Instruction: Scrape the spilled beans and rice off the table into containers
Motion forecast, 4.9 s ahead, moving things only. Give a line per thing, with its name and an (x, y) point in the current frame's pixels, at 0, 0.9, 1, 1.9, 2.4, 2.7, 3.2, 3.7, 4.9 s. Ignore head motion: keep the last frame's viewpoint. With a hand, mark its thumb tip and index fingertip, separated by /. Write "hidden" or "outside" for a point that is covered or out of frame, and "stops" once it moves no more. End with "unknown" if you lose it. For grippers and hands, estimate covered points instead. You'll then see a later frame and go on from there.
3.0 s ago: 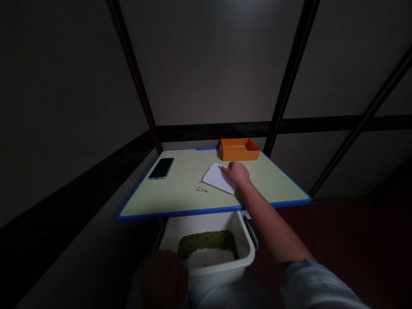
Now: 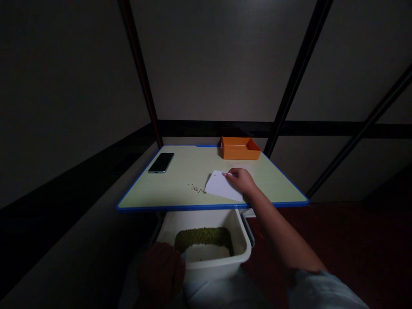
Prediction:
right hand: (225, 174)/(228, 178) (225, 176)/(228, 181) (226, 176)/(229, 180) (229, 174)/(231, 179) (228, 174)/(230, 178) (226, 175)/(229, 180) (224, 173)/(227, 177) (224, 174)/(226, 177) (218, 178)/(220, 182)

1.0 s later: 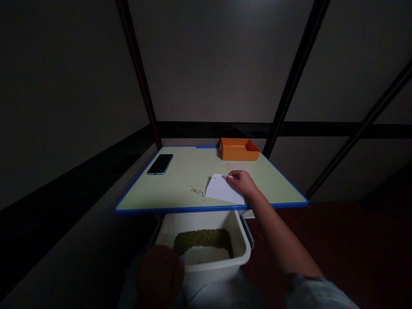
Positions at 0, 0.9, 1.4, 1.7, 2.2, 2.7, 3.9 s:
white plastic scraper: (223, 189) (225, 188) (223, 187) (223, 188) (220, 186) (220, 186) (215, 192)
right hand: (226, 177)/(228, 181) (228, 175)/(231, 180) (227, 175)/(229, 179) (226, 176)/(228, 181) (223, 175)/(226, 178) (223, 175)/(225, 178) (217, 180)/(219, 183)

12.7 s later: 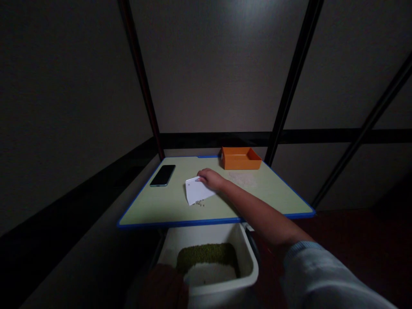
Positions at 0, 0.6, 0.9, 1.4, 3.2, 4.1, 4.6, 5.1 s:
white plastic scraper: (198, 191) (209, 190) (213, 187) (223, 189) (222, 192) (222, 196) (221, 196) (218, 197)
right hand: (198, 179)/(197, 180) (210, 179)/(210, 180) (213, 176)/(213, 177) (224, 177)/(224, 179) (222, 182)/(223, 184) (221, 185)/(224, 188) (220, 185)/(224, 188) (218, 187)/(222, 190)

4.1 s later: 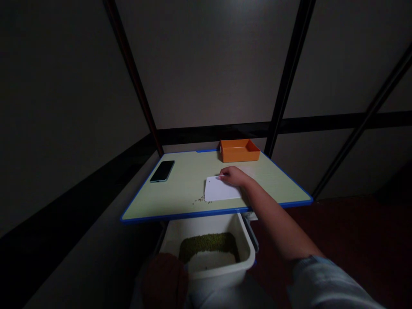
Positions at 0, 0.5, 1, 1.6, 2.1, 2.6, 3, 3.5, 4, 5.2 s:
white plastic scraper: (220, 189) (219, 188) (216, 190) (220, 190) (218, 189) (217, 192) (218, 195) (216, 197) (215, 198) (211, 194)
right hand: (219, 178)/(222, 181) (218, 178)/(222, 181) (216, 179)/(221, 182) (217, 179)/(221, 182) (217, 178)/(223, 182) (215, 182)/(220, 184) (215, 184)/(220, 186) (215, 187)/(221, 189) (212, 186)/(219, 189) (220, 196)/(225, 198)

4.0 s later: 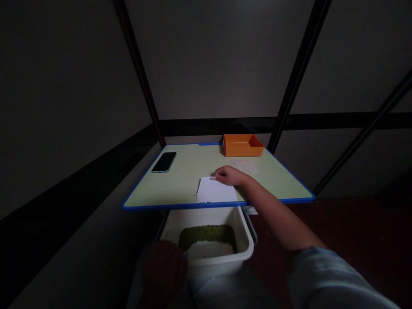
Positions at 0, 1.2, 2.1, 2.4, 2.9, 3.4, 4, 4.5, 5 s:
white plastic scraper: (215, 191) (212, 186) (209, 203) (208, 202) (210, 192) (212, 196) (208, 196) (203, 200) (208, 194)
spilled green beans: (202, 200) (197, 192) (197, 192) (197, 192) (198, 189) (194, 191) stops
right hand: (213, 179)/(220, 182) (221, 189)/(226, 190) (218, 212)/(209, 205) (216, 211)/(207, 204) (219, 201)/(210, 194) (224, 204)/(213, 199) (218, 203)/(209, 198) (213, 207)/(204, 202) (218, 202)/(209, 196)

